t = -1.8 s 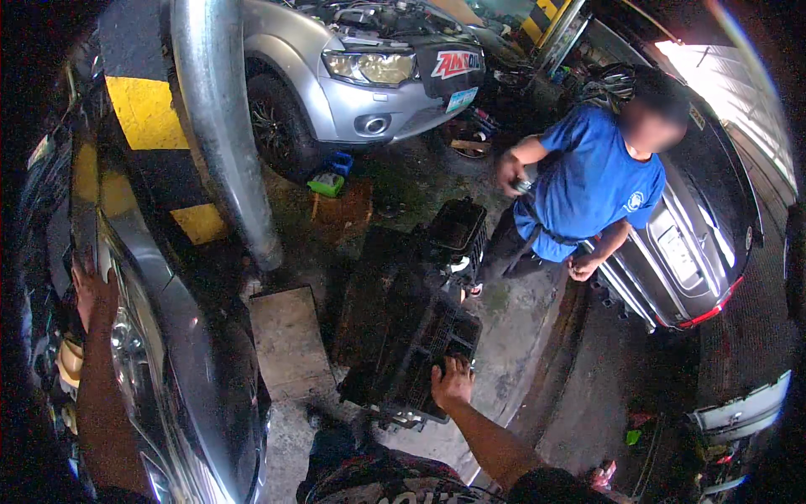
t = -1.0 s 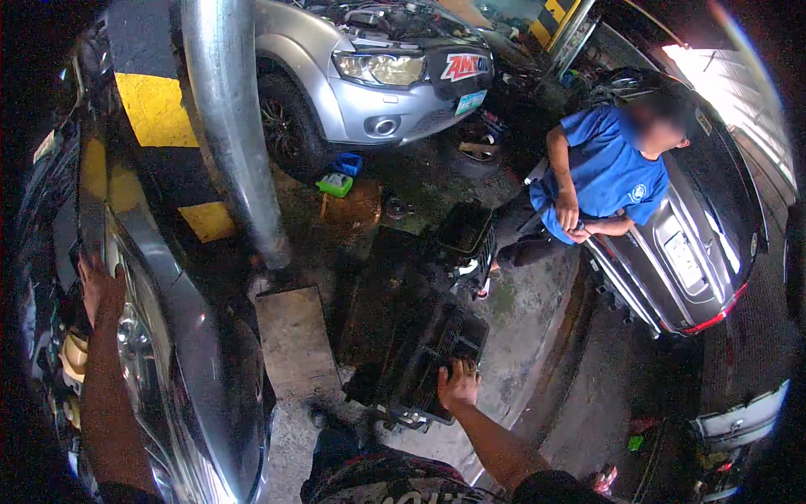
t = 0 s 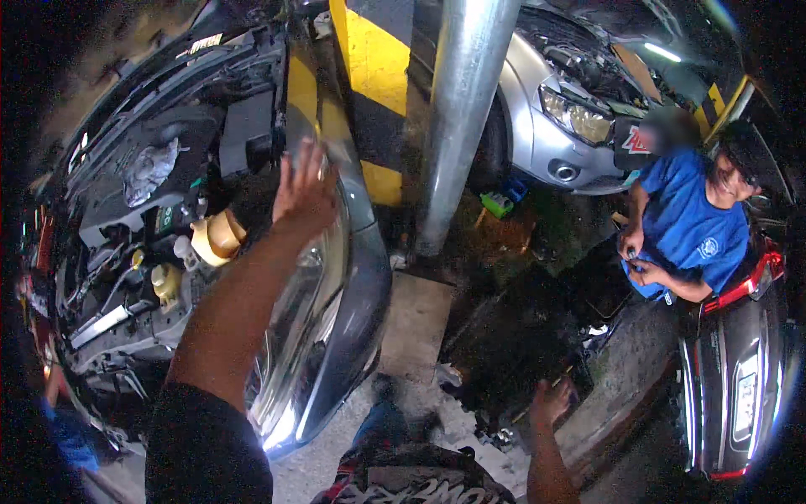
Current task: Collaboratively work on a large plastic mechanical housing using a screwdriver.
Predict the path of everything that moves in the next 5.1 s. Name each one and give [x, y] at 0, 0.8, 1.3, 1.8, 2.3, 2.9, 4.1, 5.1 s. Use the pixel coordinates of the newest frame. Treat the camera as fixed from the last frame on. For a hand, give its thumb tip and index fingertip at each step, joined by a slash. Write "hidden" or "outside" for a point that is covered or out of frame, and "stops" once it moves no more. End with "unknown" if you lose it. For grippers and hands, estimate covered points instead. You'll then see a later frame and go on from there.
left hand: [333, 193]/[331, 155] [406, 272]/[417, 258] [416, 260]/[420, 245] [416, 256]/[423, 243] [411, 261]/[422, 247] stops

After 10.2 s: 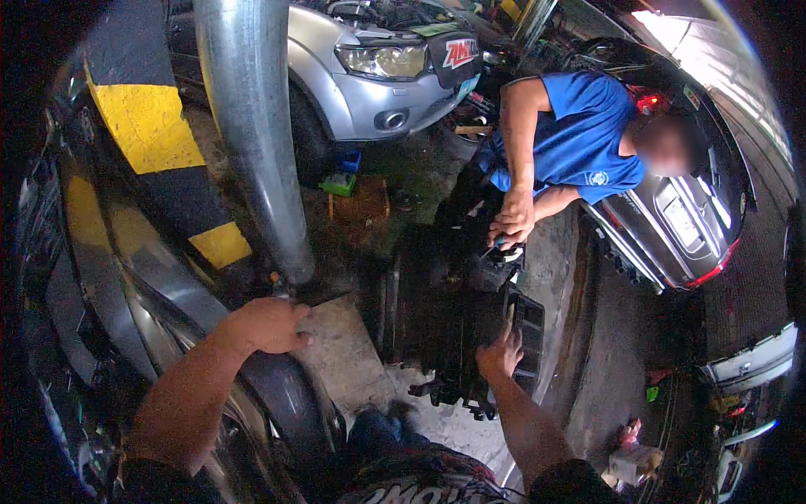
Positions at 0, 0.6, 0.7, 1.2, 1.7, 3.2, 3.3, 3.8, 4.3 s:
left hand: [306, 338]/[301, 313] [308, 338]/[301, 313] [309, 338]/[302, 311] [309, 339]/[306, 314] [311, 340]/[306, 313] [311, 340]/[308, 313] [309, 339]/[306, 312] [315, 326]/[297, 269] [312, 290]/[275, 232]

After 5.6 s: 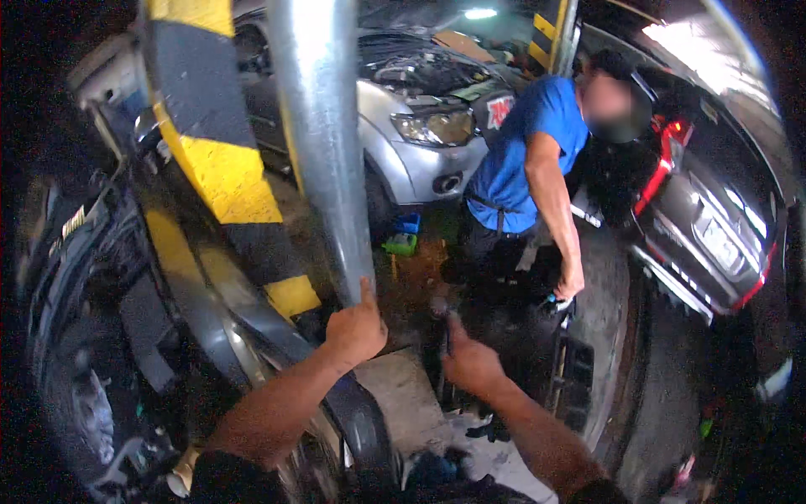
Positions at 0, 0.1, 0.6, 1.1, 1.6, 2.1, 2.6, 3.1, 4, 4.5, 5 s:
left hand: [379, 321]/[359, 274] [372, 324]/[356, 274] [366, 322]/[349, 271] [384, 318]/[360, 271] [472, 384]/[483, 290] [433, 372]/[432, 292] [422, 353]/[409, 275] [399, 347]/[400, 273] [419, 362]/[406, 276] [418, 360]/[420, 282] [386, 312]/[367, 266]
right hand: [450, 357]/[463, 312] [413, 349]/[420, 298] [390, 336]/[379, 285] [406, 303]/[413, 259] [477, 344]/[497, 305] [467, 351]/[463, 291] [478, 373]/[491, 303] [466, 387]/[461, 319] [504, 364]/[510, 295] [344, 324]/[331, 275] [307, 315]/[296, 259]

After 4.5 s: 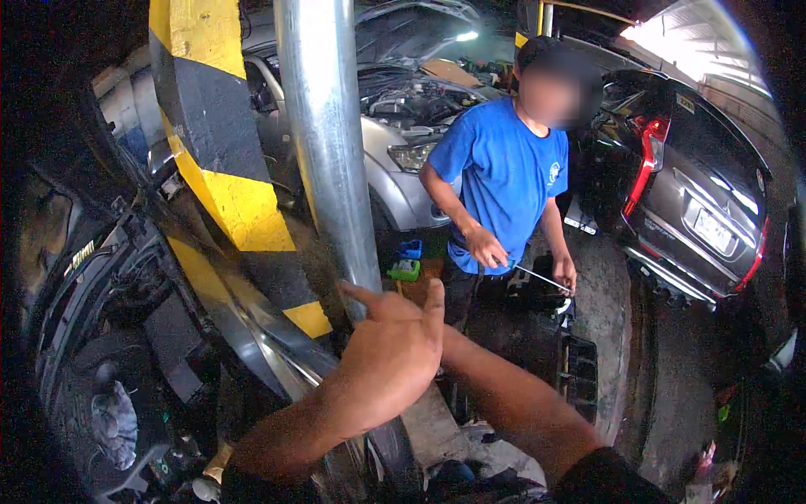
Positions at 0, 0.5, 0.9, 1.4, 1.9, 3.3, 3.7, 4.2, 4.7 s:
left hand: [430, 346]/[427, 280] [399, 318]/[380, 278] [424, 335]/[418, 279] [434, 349]/[421, 286] [434, 330]/[420, 266] [423, 332]/[414, 268] [416, 317]/[399, 250] [419, 318]/[399, 236] [423, 323]/[403, 239]
right hand: [364, 327]/[350, 286] [333, 319]/[323, 271] [376, 291]/[374, 236] [324, 331]/[339, 281] [371, 290]/[392, 245] [342, 353]/[347, 328] [372, 350]/[375, 297] [416, 247]/[449, 173] [549, 256]/[643, 214]

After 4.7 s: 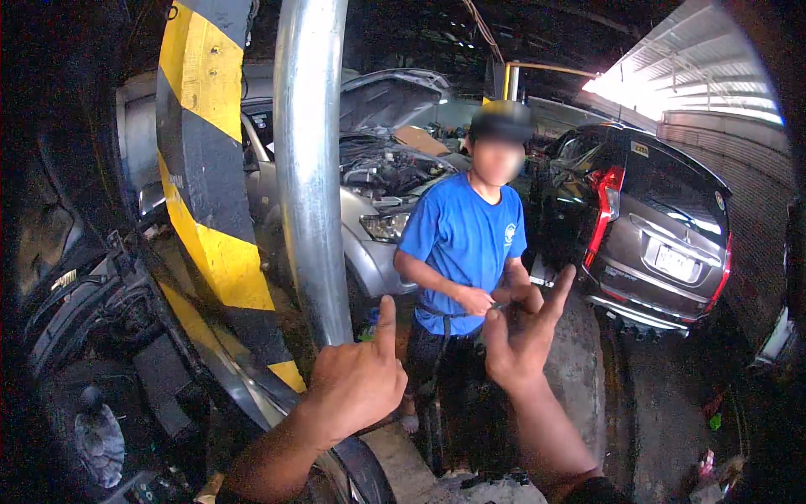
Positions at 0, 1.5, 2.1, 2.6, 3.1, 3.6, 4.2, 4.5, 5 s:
large black plastic housing: [485, 406] [485, 406] [485, 406] [485, 406] [493, 403] [496, 400] [499, 397] [492, 410] [492, 412]
left hand: [396, 364]/[378, 299] [407, 372]/[392, 316] [384, 377]/[376, 361] [388, 369]/[372, 326] [380, 410]/[366, 402] [364, 410]/[357, 393] [373, 426]/[367, 405] [367, 423]/[359, 409] [366, 425]/[359, 410]
right hand: [494, 307]/[570, 264] [461, 343]/[464, 311] [410, 368]/[388, 324] [450, 366]/[438, 326] [521, 422]/[529, 398] [510, 432]/[535, 407] [509, 433]/[535, 410] [512, 440]/[533, 412] [514, 439]/[531, 411]

